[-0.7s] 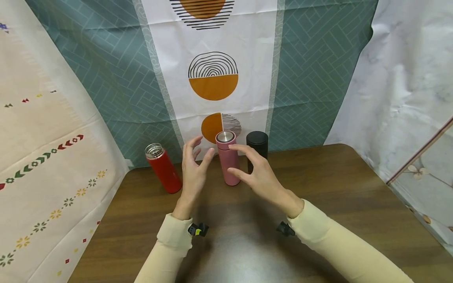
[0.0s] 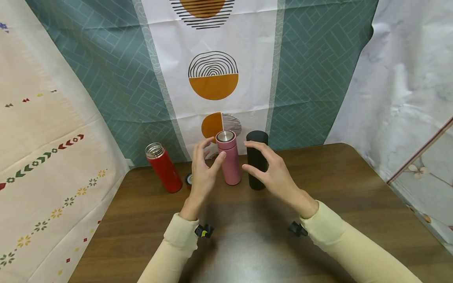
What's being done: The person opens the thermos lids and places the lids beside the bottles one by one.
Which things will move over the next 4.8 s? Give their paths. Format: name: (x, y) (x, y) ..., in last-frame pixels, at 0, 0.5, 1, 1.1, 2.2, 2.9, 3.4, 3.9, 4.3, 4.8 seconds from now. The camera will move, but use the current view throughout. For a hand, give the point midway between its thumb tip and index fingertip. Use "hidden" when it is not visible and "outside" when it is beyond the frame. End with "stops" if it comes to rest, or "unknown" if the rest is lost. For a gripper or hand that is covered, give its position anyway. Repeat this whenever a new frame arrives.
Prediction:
left hand: (217, 145) (225, 147) (231, 149) (233, 150) (244, 155) (250, 153) (251, 151) (250, 150) (250, 150) (242, 145)
right hand: (242, 156) (256, 151) (265, 148) (266, 148) (262, 155) (259, 160) (256, 162) (255, 161) stops

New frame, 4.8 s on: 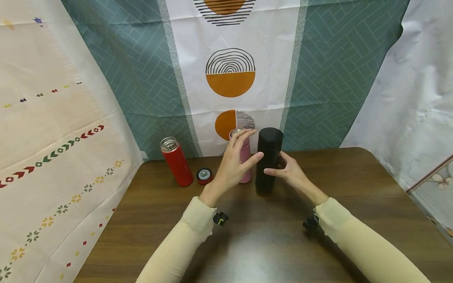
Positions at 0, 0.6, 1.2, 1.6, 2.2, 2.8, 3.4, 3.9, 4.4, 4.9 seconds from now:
black thermos bottle: (267, 170) (256, 173) (249, 177) (247, 180) (247, 187) stops
black thermos lid: (270, 137) (257, 139) (247, 142) (245, 146) (242, 149) (245, 147) (246, 146) stops
left hand: (257, 143) (246, 138) (240, 139) (243, 145) (246, 148) (247, 147) (249, 146) (251, 147) (253, 147) (253, 144)
right hand: (265, 160) (254, 166) (246, 170) (244, 174) (244, 182) (245, 181) stops

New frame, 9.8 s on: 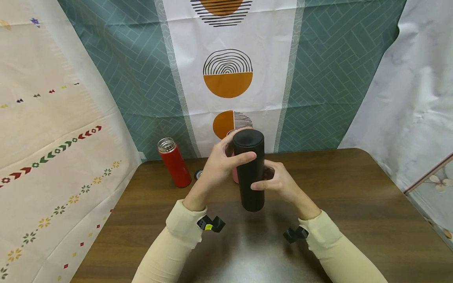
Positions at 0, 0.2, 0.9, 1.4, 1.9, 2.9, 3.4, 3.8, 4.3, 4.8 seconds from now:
right hand: (247, 176) (247, 175) (245, 173) (247, 175) (246, 170) (245, 170) (247, 168) stops

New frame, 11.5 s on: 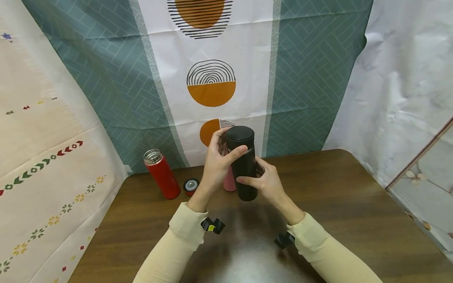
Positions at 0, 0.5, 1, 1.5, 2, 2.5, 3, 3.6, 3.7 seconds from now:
black thermos bottle: (245, 175) (245, 174) (244, 174) (245, 172) (246, 173) (247, 173) (250, 170) (254, 168) (255, 167)
black thermos lid: (240, 138) (239, 136) (235, 133) (230, 132) stops
left hand: (236, 137) (235, 136) (231, 132) (226, 130) stops
right hand: (238, 169) (237, 168) (237, 169) (239, 169) (239, 170) (241, 169) (244, 167) (248, 165) (249, 164)

